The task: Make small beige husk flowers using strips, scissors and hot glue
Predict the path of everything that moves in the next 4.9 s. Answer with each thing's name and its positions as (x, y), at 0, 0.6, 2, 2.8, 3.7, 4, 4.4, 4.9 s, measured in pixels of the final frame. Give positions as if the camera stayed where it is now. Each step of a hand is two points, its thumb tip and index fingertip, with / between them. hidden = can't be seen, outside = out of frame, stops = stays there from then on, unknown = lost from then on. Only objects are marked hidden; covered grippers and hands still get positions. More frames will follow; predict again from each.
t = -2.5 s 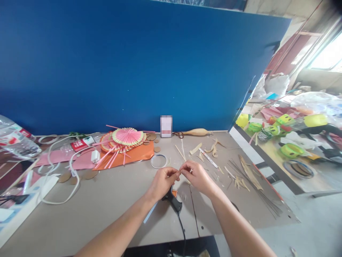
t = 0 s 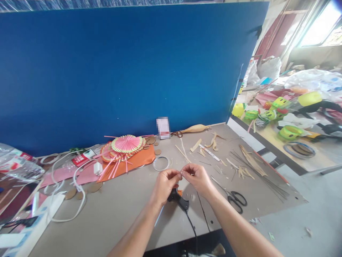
thin husk-wrapped wire stem: (181, 173) (171, 170) (186, 178) stops
small beige husk petal: hidden (200, 177) (190, 175) (190, 172) (187, 173) stops
left hand: (183, 174)/(182, 177) (172, 171)/(171, 173) (186, 177)/(184, 179) (186, 179)/(186, 179) (184, 178)/(184, 179) (184, 178)/(185, 180) (184, 178)/(186, 176) (184, 178)/(186, 179)
right hand: (182, 173)/(181, 176) (206, 177)/(203, 177) (193, 172)/(191, 165) (189, 172)/(190, 179) (185, 180)/(185, 182) (186, 178)/(185, 183) (187, 177)/(187, 183) (187, 179)/(189, 185)

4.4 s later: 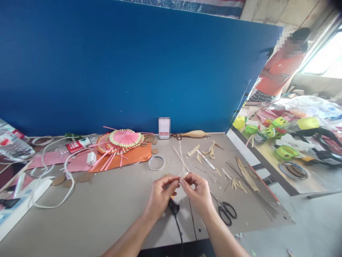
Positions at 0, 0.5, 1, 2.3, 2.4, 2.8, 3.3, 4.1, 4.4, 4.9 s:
black hot glue gun: (173, 206) (173, 206) (173, 206) (173, 206) (173, 206) (173, 206) (173, 206) (173, 206) (173, 206) (164, 194)
thin husk-wrapped wire stem: (180, 181) (179, 181) (178, 180) (178, 182) (178, 182) (179, 182) (178, 183) (175, 179) (175, 180) (151, 175)
small beige husk petal: (183, 176) (183, 176) (181, 175) (180, 176) (180, 176) (180, 176) (180, 177) (178, 175) (178, 175) (151, 168)
left hand: (180, 182)/(181, 179) (180, 181)/(181, 182) (179, 180)/(179, 186) (180, 183)/(179, 187) (180, 183)/(180, 187) (181, 184)/(180, 187) (181, 185)/(180, 188) (179, 180)/(178, 186) (178, 182)/(178, 186) (152, 175)/(152, 174)
right hand: (182, 180)/(181, 187) (182, 182)/(183, 189) (181, 181)/(180, 184) (180, 182)/(180, 186) (181, 182)/(181, 187) (181, 182)/(181, 188) (181, 183)/(181, 189) (179, 181)/(179, 186) (178, 181)/(177, 186) (168, 208)/(170, 193)

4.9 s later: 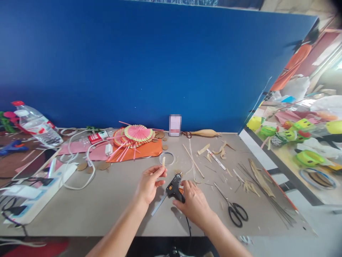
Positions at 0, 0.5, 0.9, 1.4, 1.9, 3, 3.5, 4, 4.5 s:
black hot glue gun: (175, 188) (177, 190) (196, 181) (188, 181) stops
thin husk-wrapped wire stem: (163, 169) (162, 172) (167, 173) (170, 171) stops
small beige husk petal: (164, 162) (163, 165) (168, 166) (171, 165) stops
left hand: (165, 168)/(164, 168) (164, 171)/(163, 171) (169, 172)/(168, 174) (172, 172)/(172, 174) stops
right hand: (178, 202)/(180, 188) (187, 201)/(183, 190) (192, 190)/(192, 194) (187, 188)/(185, 194) (188, 189)/(191, 203) (190, 189)/(194, 206) (190, 190)/(193, 203) (190, 191)/(193, 203) (190, 189)/(195, 207)

